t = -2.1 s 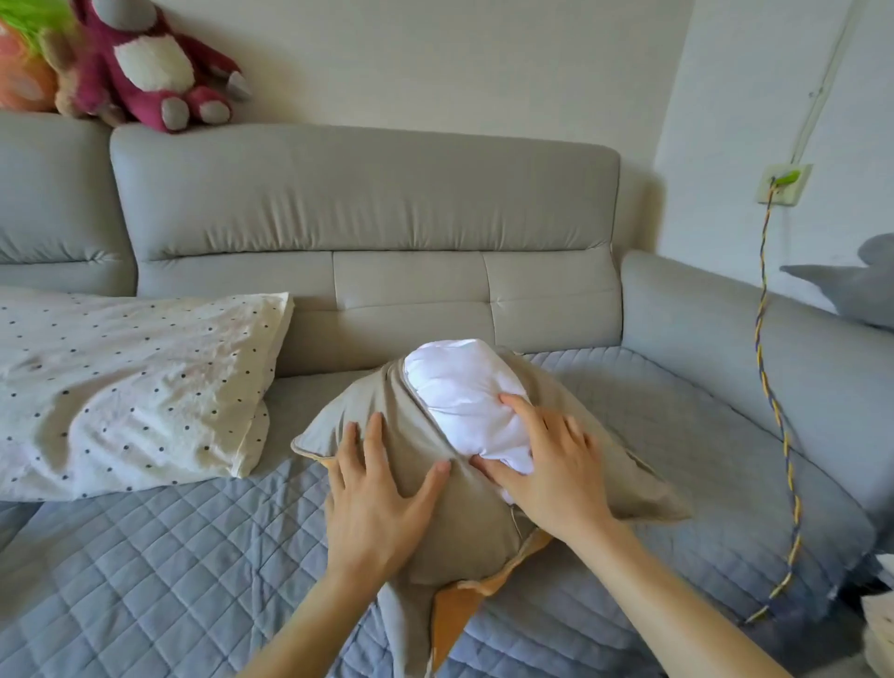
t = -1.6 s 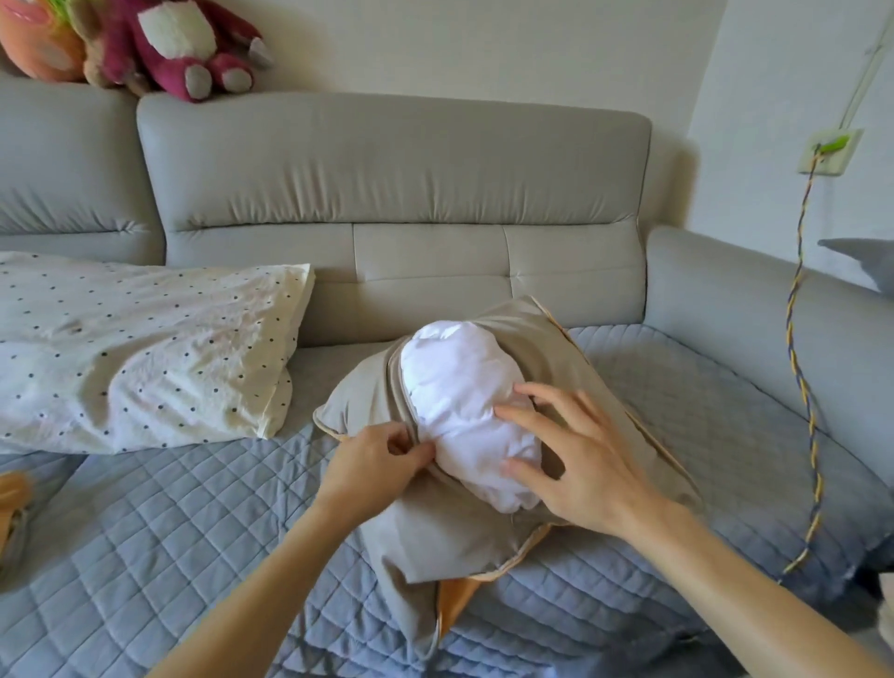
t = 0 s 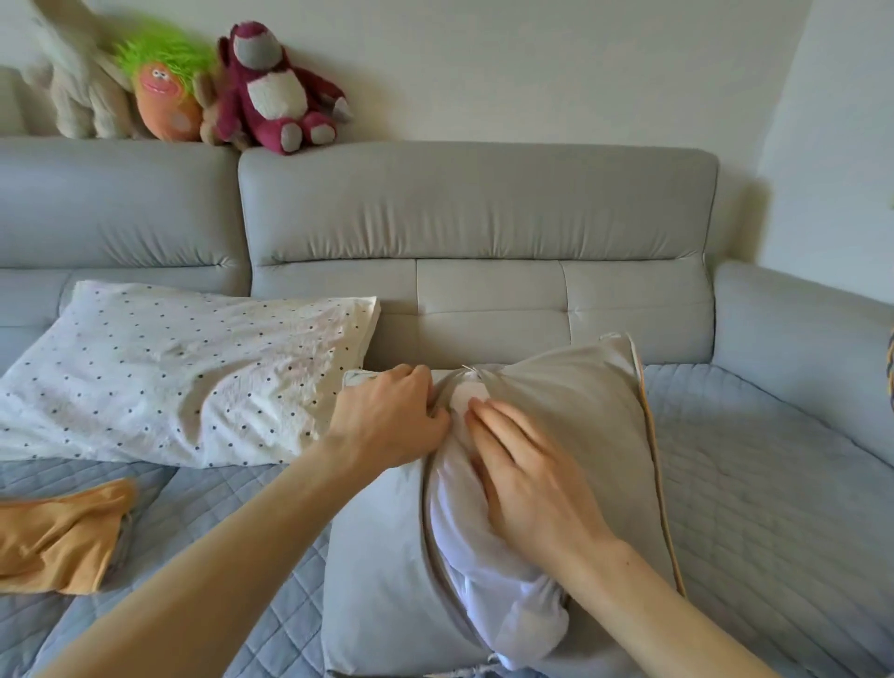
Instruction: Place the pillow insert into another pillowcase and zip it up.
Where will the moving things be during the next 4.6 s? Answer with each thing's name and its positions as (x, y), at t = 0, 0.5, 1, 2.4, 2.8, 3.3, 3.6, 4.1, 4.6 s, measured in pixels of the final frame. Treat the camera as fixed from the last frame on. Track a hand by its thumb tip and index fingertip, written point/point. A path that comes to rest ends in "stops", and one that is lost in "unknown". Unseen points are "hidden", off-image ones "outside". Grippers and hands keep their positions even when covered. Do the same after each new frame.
beige pillowcase with orange trim: (496, 524) (499, 532) (502, 528) (517, 524) (528, 539) (512, 549) (525, 557) (512, 566) (480, 574)
white pillow insert: (482, 538) (518, 562) (522, 549) (487, 441) (504, 495) (485, 466) (499, 464) (556, 475) (436, 506)
left hand: (447, 393)/(425, 397) (472, 362)/(473, 380) (466, 368)/(450, 395) (457, 504)/(457, 491) (536, 445)/(532, 443) (456, 461)/(464, 408) (444, 488)/(402, 454) (505, 423)/(491, 402) (408, 463)/(388, 452)
right hand: (491, 458)/(473, 415) (498, 525)/(497, 506) (469, 435)/(477, 385) (498, 450)/(500, 434) (543, 460)/(566, 452) (539, 443)/(542, 413) (566, 431)/(574, 429) (563, 540)/(604, 572) (455, 476)/(452, 463)

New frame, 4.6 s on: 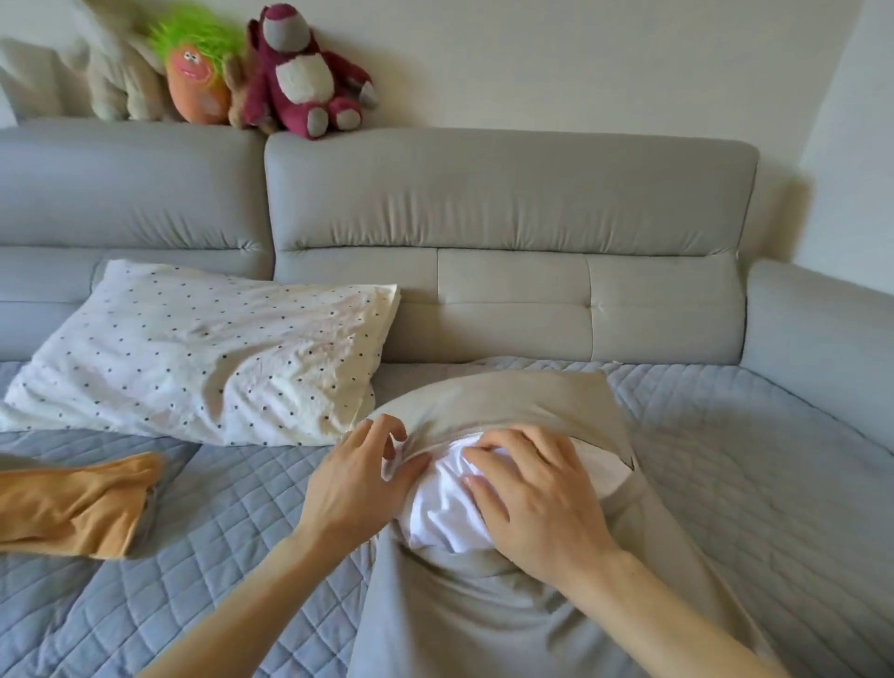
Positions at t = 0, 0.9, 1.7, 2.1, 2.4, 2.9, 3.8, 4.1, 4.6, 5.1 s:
beige pillowcase with orange trim: (496, 566) (531, 600) (533, 505) (552, 587) (538, 541) (572, 545) (573, 547) (572, 536) (548, 512) (578, 554)
white pillow insert: (454, 496) (520, 527) (528, 583) (498, 544) (490, 482) (524, 507) (529, 503) (505, 526) (473, 484) (547, 522)
left hand: (426, 452)/(406, 440) (461, 469)/(467, 444) (454, 419)/(385, 392) (564, 456)/(556, 389) (545, 401)/(550, 383) (527, 379)/(511, 379) (523, 359)/(519, 360) (520, 362)/(512, 369) (507, 386)/(495, 388) (502, 453)/(514, 431)
right hand: (474, 468)/(471, 454) (487, 529)/(457, 508) (619, 401)/(617, 418) (598, 367)/(608, 393) (572, 462)/(570, 457) (518, 414)/(525, 396) (559, 392)/(543, 408) (482, 454)/(498, 418) (485, 397)/(489, 387) (577, 524)/(567, 461)

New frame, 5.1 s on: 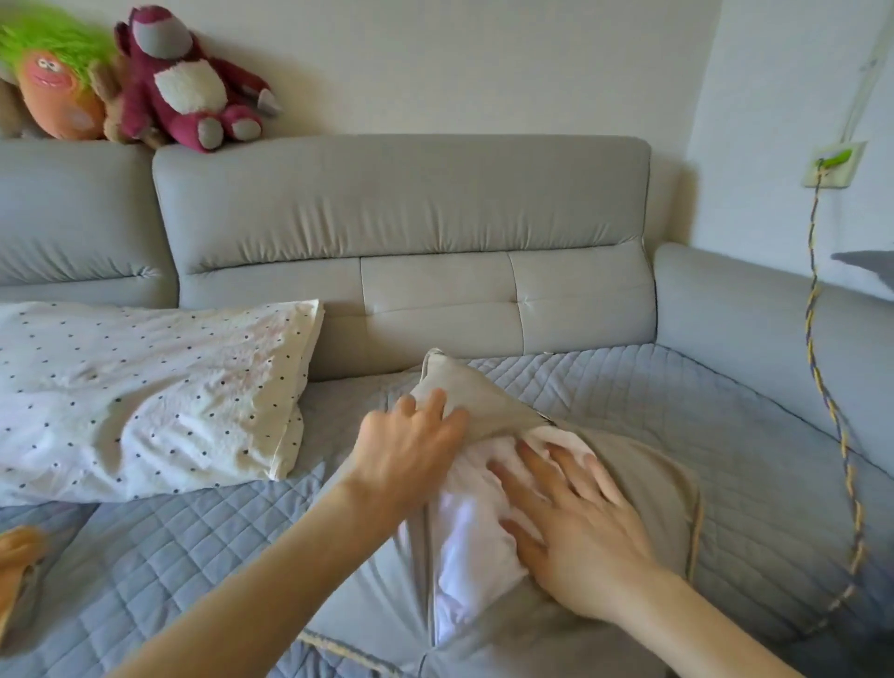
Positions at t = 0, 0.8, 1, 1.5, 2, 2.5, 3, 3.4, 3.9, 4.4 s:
beige pillowcase with orange trim: (510, 559) (510, 610) (504, 612) (493, 589) (502, 546) (502, 570) (548, 574) (435, 596) (394, 612) (381, 573)
white pillow insert: (478, 531) (488, 527) (499, 534) (593, 630) (568, 620) (506, 562) (473, 528) (383, 529) (321, 581) (325, 506)
left hand: (428, 466)/(437, 442) (371, 503)/(400, 447) (420, 531)/(445, 471) (493, 648)/(505, 606) (431, 487)/(391, 468) (514, 482)/(504, 437) (492, 365)/(499, 355) (421, 391)/(431, 389) (375, 381)/(387, 382) (374, 410)/(398, 413)
right hand: (506, 529)/(493, 464) (569, 558)/(562, 514) (573, 555)/(544, 494) (449, 400)/(491, 382) (463, 396)/(508, 415) (519, 432)/(533, 401) (489, 430)/(499, 409) (405, 446)/(417, 431) (335, 484)/(367, 418) (362, 443)/(369, 432)

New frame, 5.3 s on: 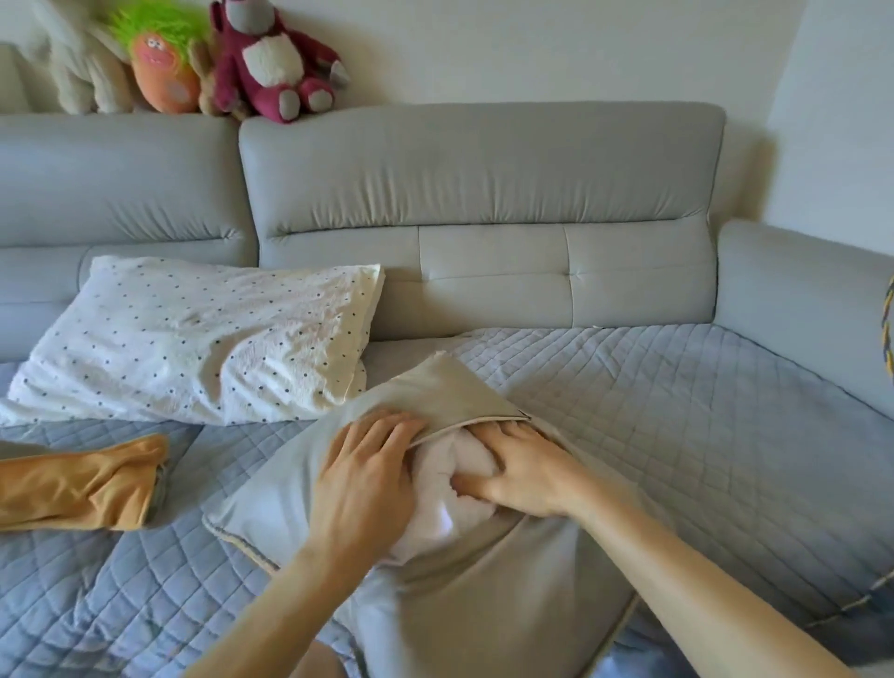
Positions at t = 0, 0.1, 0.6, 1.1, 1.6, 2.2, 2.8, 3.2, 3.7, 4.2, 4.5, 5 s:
beige pillowcase with orange trim: (461, 545) (465, 568) (458, 543) (561, 472) (540, 474) (530, 480) (550, 467) (554, 463) (564, 469) (560, 459) (571, 466) (572, 455)
white pillow insert: (444, 496) (456, 509) (440, 484) (574, 400) (561, 391) (561, 388) (550, 426) (576, 396) (586, 443) (591, 485) (576, 512) (576, 509)
left hand: (399, 460)/(420, 431) (379, 490)/(397, 441) (343, 460)/(383, 397) (500, 400)/(502, 379) (497, 423)/(496, 419) (502, 414)/(490, 416) (516, 435)/(492, 440) (527, 412)/(517, 399) (565, 413)/(564, 379) (559, 420)/(560, 380) (521, 330)/(427, 335) (488, 346)/(470, 350)
right hand: (448, 479)/(460, 413) (464, 471)/(462, 438) (520, 422)/(517, 405) (659, 423)/(681, 439) (527, 425)/(537, 440) (545, 443)/(567, 453) (567, 439)/(601, 479) (594, 439)/(612, 402) (587, 445)/(588, 431) (602, 368)/(647, 363) (644, 376)/(670, 366) (652, 381)/(674, 394)

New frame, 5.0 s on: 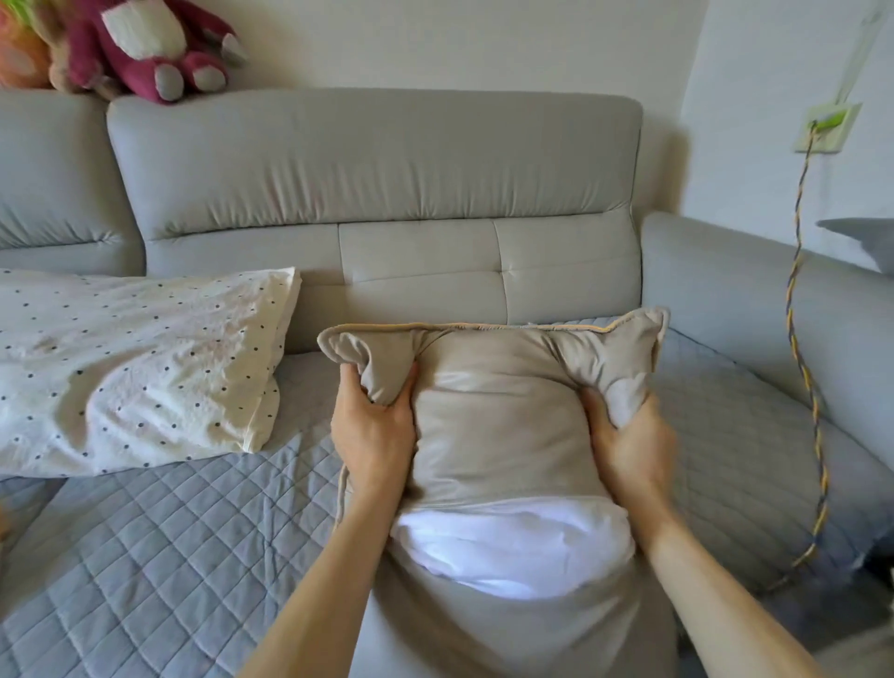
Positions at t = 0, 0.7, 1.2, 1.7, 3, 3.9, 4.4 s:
beige pillowcase with orange trim: (503, 482) (489, 515) (495, 509) (514, 520) (492, 522) (489, 512) (499, 506)
white pillow insert: (510, 545) (522, 510) (506, 453) (563, 475) (511, 463) (508, 427) (514, 451)
left hand: (403, 365)/(381, 371) (541, 466)/(510, 391) (521, 421)/(506, 373) (562, 473)/(546, 462) (433, 491)/(405, 502) (438, 443)/(433, 381) (491, 465)/(495, 417)
right hand: (584, 391)/(607, 402) (545, 454)/(570, 381) (521, 422)/(526, 388) (560, 494)/(600, 428) (604, 516)/(601, 498) (606, 468)/(667, 441) (538, 476)/(554, 416)

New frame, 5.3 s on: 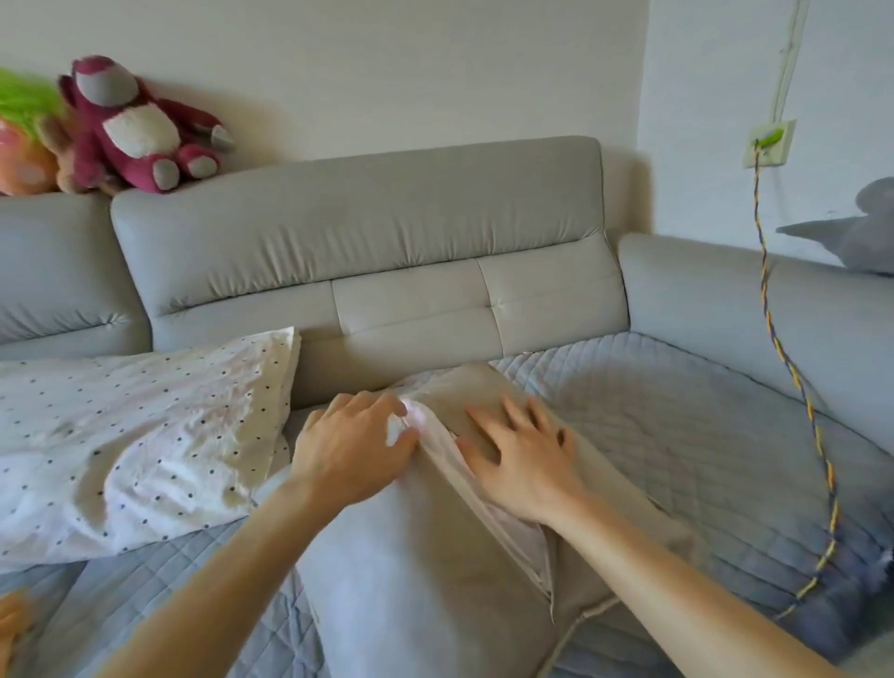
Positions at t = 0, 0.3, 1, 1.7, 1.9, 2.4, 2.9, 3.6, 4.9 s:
beige pillowcase with orange trim: (468, 524) (458, 532) (453, 522) (494, 546) (491, 548) (477, 532) (470, 533) (473, 540) (495, 527)
white pillow insert: (475, 492) (458, 481) (485, 465) (529, 430) (512, 451) (520, 450) (507, 451) (507, 455) (562, 442)
left hand: (417, 421)/(408, 413) (419, 474)/(442, 451) (413, 415)/(378, 412) (388, 477)/(390, 520) (388, 490)/(386, 517) (385, 503)/(385, 515) (377, 506)/(383, 509) (381, 505)/(389, 498) (423, 465)/(414, 491)
right hand: (459, 438)/(468, 405) (487, 523)/(481, 510) (550, 517)/(515, 443) (448, 465)/(443, 460) (425, 504)/(434, 486) (429, 517)/(419, 495) (372, 515)/(394, 496) (371, 506)/(396, 477) (445, 448)/(456, 445)

